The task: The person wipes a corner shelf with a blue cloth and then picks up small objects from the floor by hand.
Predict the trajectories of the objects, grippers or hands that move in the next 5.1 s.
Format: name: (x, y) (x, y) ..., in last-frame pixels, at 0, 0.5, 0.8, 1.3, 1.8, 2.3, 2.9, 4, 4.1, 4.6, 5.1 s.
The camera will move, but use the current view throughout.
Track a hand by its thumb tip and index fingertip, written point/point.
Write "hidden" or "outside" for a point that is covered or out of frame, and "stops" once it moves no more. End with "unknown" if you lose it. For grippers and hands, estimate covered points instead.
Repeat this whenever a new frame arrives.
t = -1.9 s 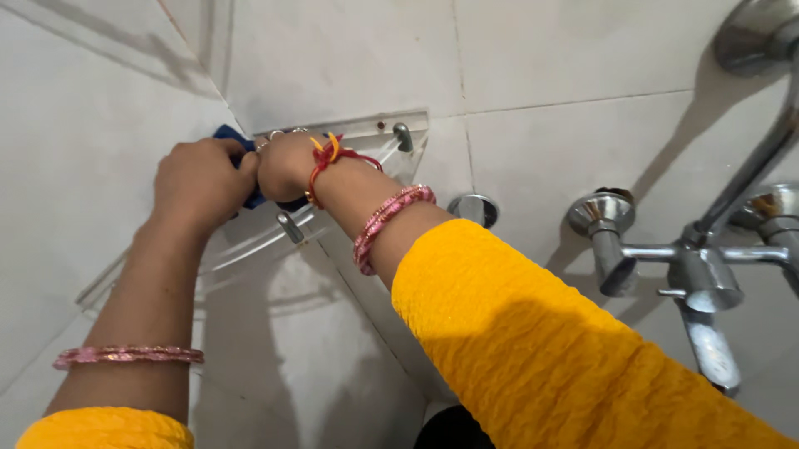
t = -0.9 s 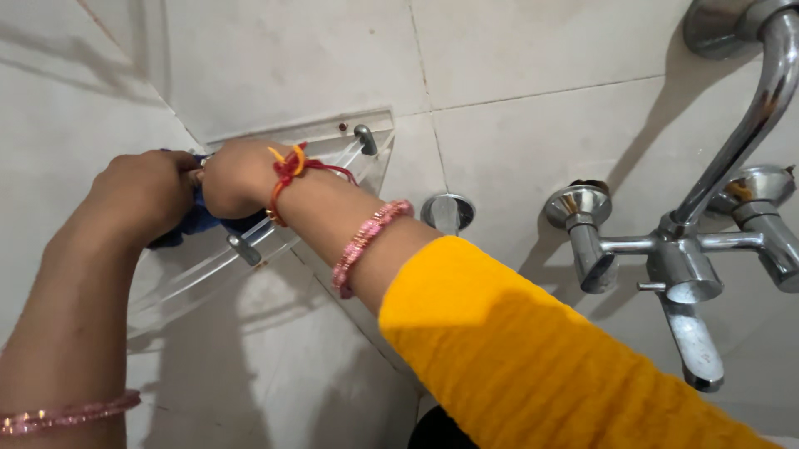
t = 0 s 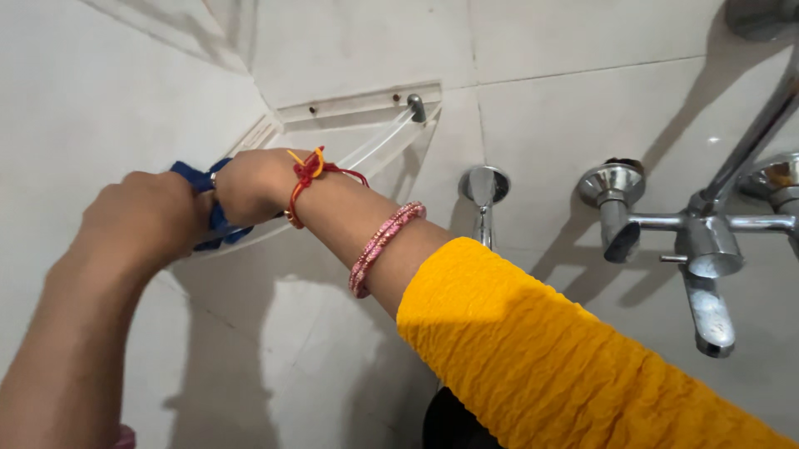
blue cloth: (212, 205) (225, 229) (252, 194) (288, 110) (350, 90) (330, 106) (292, 106) (248, 190) (244, 178) (274, 124) (278, 128)
left hand: (197, 201)/(174, 221) (199, 196)/(201, 204) (231, 168)/(232, 174) (293, 143)/(288, 127) (356, 139)/(356, 116) (315, 152)/(324, 128) (281, 149)/(290, 127) (222, 192)/(247, 180) (229, 177)/(247, 164) (271, 143)/(272, 136) (272, 162)/(266, 161)
right hand: (240, 206)/(248, 211) (246, 196)/(247, 197) (273, 169)/(269, 166) (300, 150)/(295, 140) (340, 153)/(340, 140) (320, 167)/(315, 142) (289, 159)/(289, 126) (281, 188)/(287, 195) (279, 193)/(280, 201) (286, 157)/(277, 127) (297, 162)/(292, 151)

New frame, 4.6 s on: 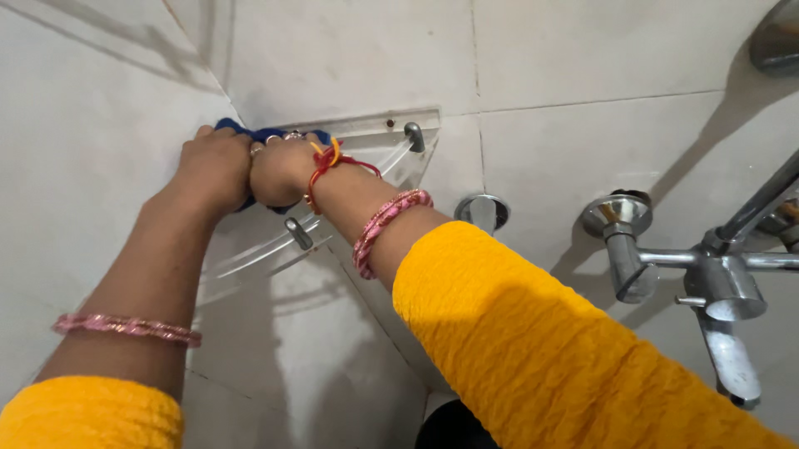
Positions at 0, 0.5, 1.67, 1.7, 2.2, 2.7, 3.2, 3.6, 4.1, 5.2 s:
blue cloth: (253, 145) (257, 150) (268, 116) (266, 102) outside outside outside outside outside outside
left hand: (250, 165)/(250, 157) (251, 187)/(244, 185) (256, 121)/(251, 113) (254, 109)/(247, 97) (321, 63)/outside (339, 31)/outside outside outside outside outside
right hand: (266, 182)/(257, 148) (279, 188)/(273, 175) (271, 126)/(262, 111) (274, 113)/(255, 83) (326, 49)/outside (362, 23)/outside outside outside outside outside

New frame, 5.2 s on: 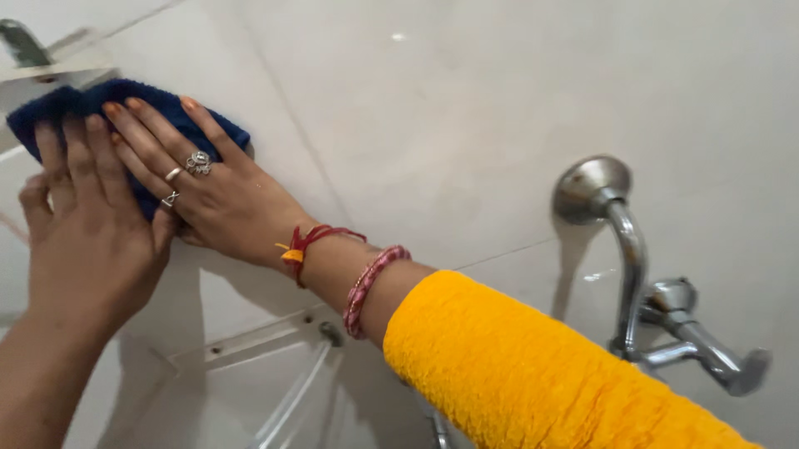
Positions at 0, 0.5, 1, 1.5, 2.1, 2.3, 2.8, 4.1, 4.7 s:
blue cloth: (125, 135) (57, 195) (158, 274) (243, 212) (179, 116) (158, 118) (27, 167) outside outside
left hand: (173, 210)/(90, 123) (143, 277)/(44, 198) (243, 306)/(156, 281) (323, 259)/(224, 217) (250, 180)/(149, 86) (218, 182)/(120, 101) (94, 229)/outside outside outside
right hand: (164, 213)/(112, 133) (118, 262)/(35, 206) (238, 319)/(142, 285) (314, 262)/(249, 215) (235, 162)/(176, 89) (209, 159)/(142, 90) (86, 220)/(5, 158) outside outside

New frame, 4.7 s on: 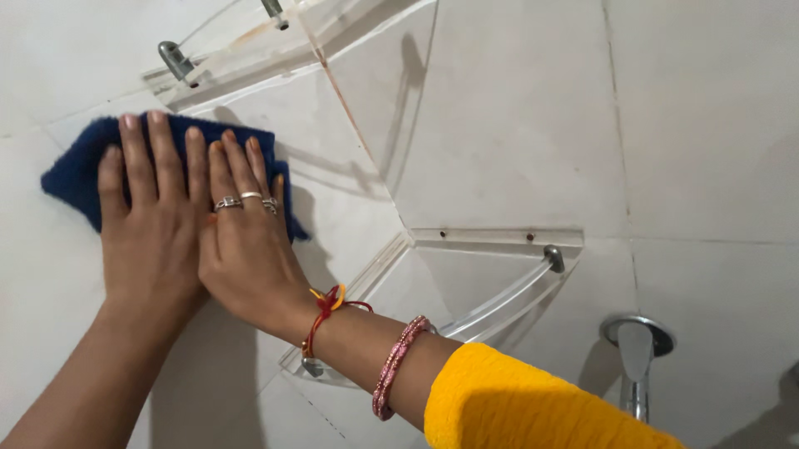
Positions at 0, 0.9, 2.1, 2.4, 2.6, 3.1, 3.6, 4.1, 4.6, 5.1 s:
blue cloth: (175, 168) (295, 131) (160, 164) (158, 145) (178, 161) (293, 247) (252, 150) (297, 130) (353, 226) (262, 137)
left hand: (210, 204)/(191, 132) (329, 167)/(322, 105) (191, 219)/(183, 140) (199, 189)/(165, 128) (227, 212)/(193, 135) (329, 301)/(307, 227) (288, 194)/(271, 130) (337, 165)/(321, 112) (376, 263)/(378, 210) (281, 183)/(281, 116)
right hand: (206, 222)/(213, 146) (313, 165)/(328, 108) (163, 227)/(193, 130) (178, 206)/(193, 109) (204, 229)/(212, 131) (324, 310)/(316, 225) (318, 166)/(283, 117) (351, 147)/(324, 108) (392, 240)/(374, 213) (323, 155)/(297, 112)

